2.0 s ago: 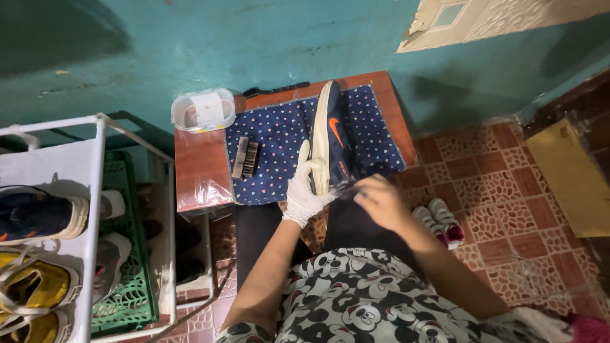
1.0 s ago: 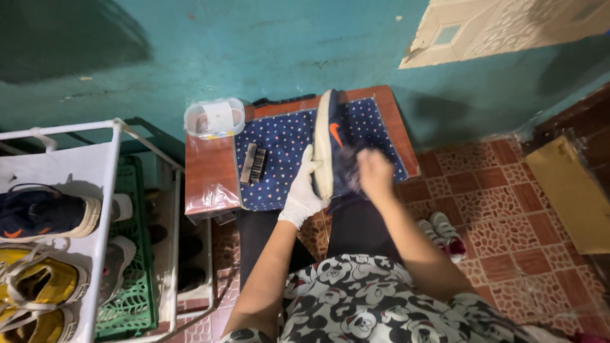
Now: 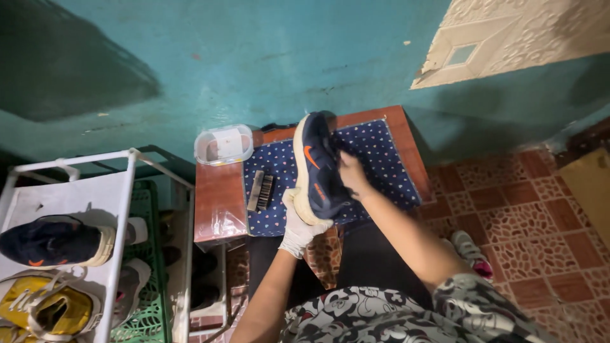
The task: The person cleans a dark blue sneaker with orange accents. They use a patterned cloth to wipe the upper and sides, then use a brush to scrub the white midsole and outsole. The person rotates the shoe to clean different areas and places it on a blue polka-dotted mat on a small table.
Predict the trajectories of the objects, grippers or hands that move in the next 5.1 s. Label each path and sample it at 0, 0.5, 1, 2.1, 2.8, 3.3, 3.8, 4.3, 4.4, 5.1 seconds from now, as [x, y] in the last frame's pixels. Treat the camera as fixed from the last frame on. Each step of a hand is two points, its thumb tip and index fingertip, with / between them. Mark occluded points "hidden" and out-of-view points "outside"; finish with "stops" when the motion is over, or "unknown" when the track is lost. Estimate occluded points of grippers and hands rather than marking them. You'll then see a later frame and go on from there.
navy sneaker with orange swoosh: [318, 169] [301, 161] [302, 162] [306, 164] [307, 161] [329, 155] [334, 161] stops
dark floral cloth: [341, 152] [371, 214] [329, 185] [338, 171] [401, 99] [383, 132] stops
left hand: [329, 229]/[293, 191] [317, 202]/[288, 178] [314, 204]/[282, 185] [332, 208]/[291, 175] [335, 203]/[294, 172] [339, 186]/[303, 166] [359, 213]/[323, 180] [214, 228]/[159, 225] [177, 234]/[103, 243] [97, 222]/[64, 236]
right hand: [334, 161]/[332, 150] [355, 201]/[367, 192] [315, 179]/[314, 170] [335, 172]/[333, 174] [376, 120]/[379, 113] [360, 147]/[364, 136] [368, 145]/[367, 137] [370, 147]/[372, 140] [374, 146]/[378, 136] [321, 171]/[322, 143]

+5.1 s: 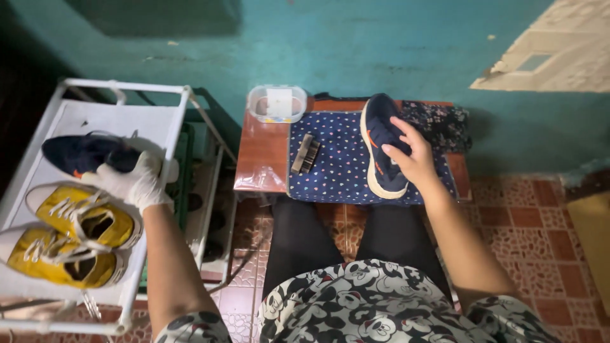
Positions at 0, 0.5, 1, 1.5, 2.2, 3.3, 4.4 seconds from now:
navy sneaker with orange swoosh: [95, 155] [145, 143] [263, 159] [332, 147] [350, 142] [354, 147] [354, 147]
wooden shoe brush: [305, 154] [316, 149] [327, 144] [419, 155] [465, 161] [436, 155] [437, 155]
left hand: [148, 150]/[113, 156] [206, 175]/[178, 160] [288, 215]/[274, 202] [348, 195]/[334, 176] [365, 183]/[354, 165] [402, 181]/[402, 175] [413, 191]/[411, 185]
right hand: [386, 146]/[392, 119] [293, 177]/[284, 162] [318, 161]/[327, 154] [426, 161]/[436, 135] [464, 162]/[467, 148] [442, 157]/[442, 147] [443, 156]/[442, 148]

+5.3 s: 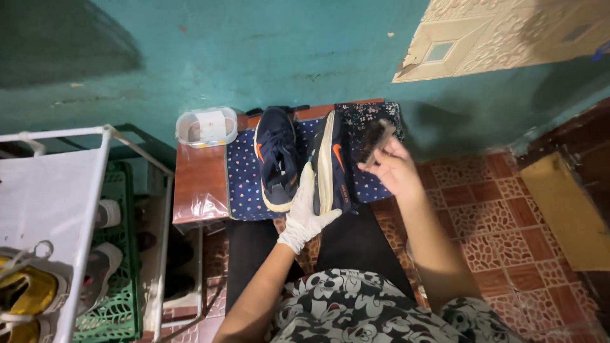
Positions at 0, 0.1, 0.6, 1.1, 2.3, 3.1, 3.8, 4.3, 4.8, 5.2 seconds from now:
wooden shoe brush: [375, 142] [365, 144] [334, 170] [333, 174] [334, 208] [330, 204] [340, 103] [332, 188] [331, 145] [338, 105]
right hand: [374, 147]/[376, 130] [365, 159]/[373, 131] [340, 182]/[326, 169] [333, 205]/[330, 177] [337, 235]/[324, 214] [325, 233]/[314, 208] [329, 111]/[336, 94] [330, 215]/[327, 187] [322, 167]/[323, 145] [328, 117]/[337, 95]

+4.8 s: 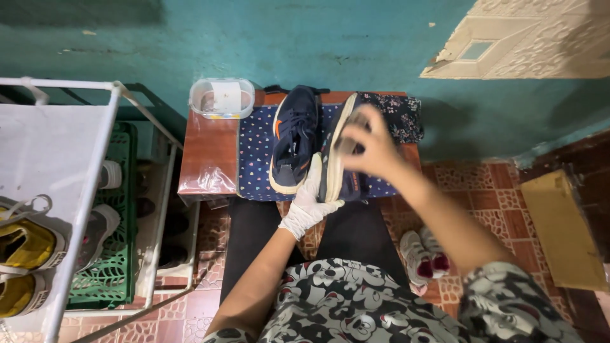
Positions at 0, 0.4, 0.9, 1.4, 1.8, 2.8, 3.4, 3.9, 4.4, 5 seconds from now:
wooden shoe brush: [351, 133] [362, 93] [346, 199] [355, 183] [337, 195] [345, 175] [343, 198] [357, 181] [285, 163] [223, 155]
left hand: [341, 208]/[318, 156] [342, 206]/[317, 156] [340, 201]/[318, 157] [339, 205]/[319, 157] [338, 204]/[319, 154] [338, 205]/[322, 157] [334, 202]/[322, 158] [342, 208]/[316, 166] [287, 178]/[240, 144] [236, 169]/[190, 147]
right hand: [339, 155]/[343, 132] [349, 105]/[363, 82] [338, 226]/[339, 201] [342, 207]/[351, 184] [334, 214]/[334, 194] [345, 204]/[335, 176] [350, 231]/[339, 200] [345, 212]/[376, 174] [325, 205]/[352, 169] [353, 204]/[367, 186]

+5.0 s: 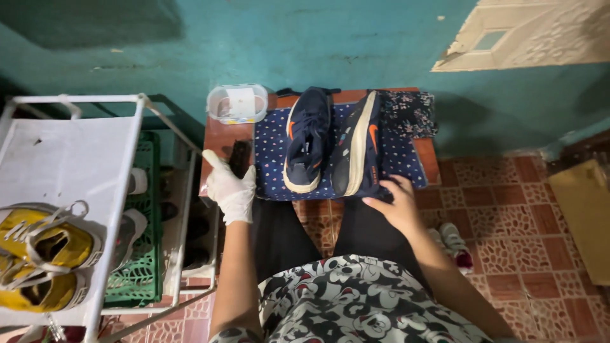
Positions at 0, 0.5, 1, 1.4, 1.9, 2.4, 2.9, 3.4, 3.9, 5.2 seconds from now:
navy sneaker with orange swoosh: [358, 145] [348, 133] [351, 132] [360, 133] [371, 147] [374, 134] [373, 142] [371, 145] [387, 139] [355, 139]
dark floral cloth: [407, 113] [407, 113] [407, 113] [404, 82] [362, 95] [381, 169] [459, 113] [373, 105] [384, 170] [457, 149]
left hand: [251, 171]/[208, 151] [350, 184]/[352, 152] [363, 181]/[368, 157] [383, 173]/[386, 161] [369, 199]/[346, 147] [346, 163]/[357, 158] [370, 200]/[345, 145] [367, 199]/[347, 148] [365, 193]/[359, 151] [361, 176]/[344, 156]
right hand: [366, 201]/[380, 183] [357, 187]/[364, 173] [377, 131]/[389, 101] [409, 91]/[412, 89] [351, 109]/[354, 94] [363, 198]/[353, 182] [465, 107]/[468, 104] [373, 129]/[376, 115] [372, 202]/[365, 190] [472, 126]/[451, 128]

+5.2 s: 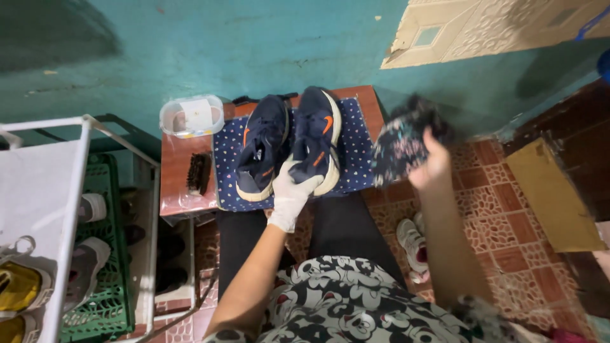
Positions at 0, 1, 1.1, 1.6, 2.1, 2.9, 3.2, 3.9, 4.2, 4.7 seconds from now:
dark floral cloth: [408, 141] [322, 197] [329, 211] [348, 145] [335, 193] [313, 90] [318, 115] [392, 164] [320, 176] [348, 194]
left hand: [325, 176]/[308, 158] [307, 181]/[295, 171] [309, 179]/[297, 172] [313, 179]/[300, 172] [311, 179]/[299, 178] [310, 179]/[300, 173] [309, 175]/[295, 168] [305, 173]/[296, 169] [301, 175]/[298, 173] [337, 174]/[325, 165]
right hand: [421, 117]/[404, 121] [330, 219]/[317, 203] [343, 224]/[331, 211] [331, 154]/[331, 140] [343, 213]/[324, 204] [305, 92]/[305, 87] [321, 140]/[313, 119] [403, 150]/[414, 147] [321, 199]/[306, 181] [354, 217]/[335, 199]

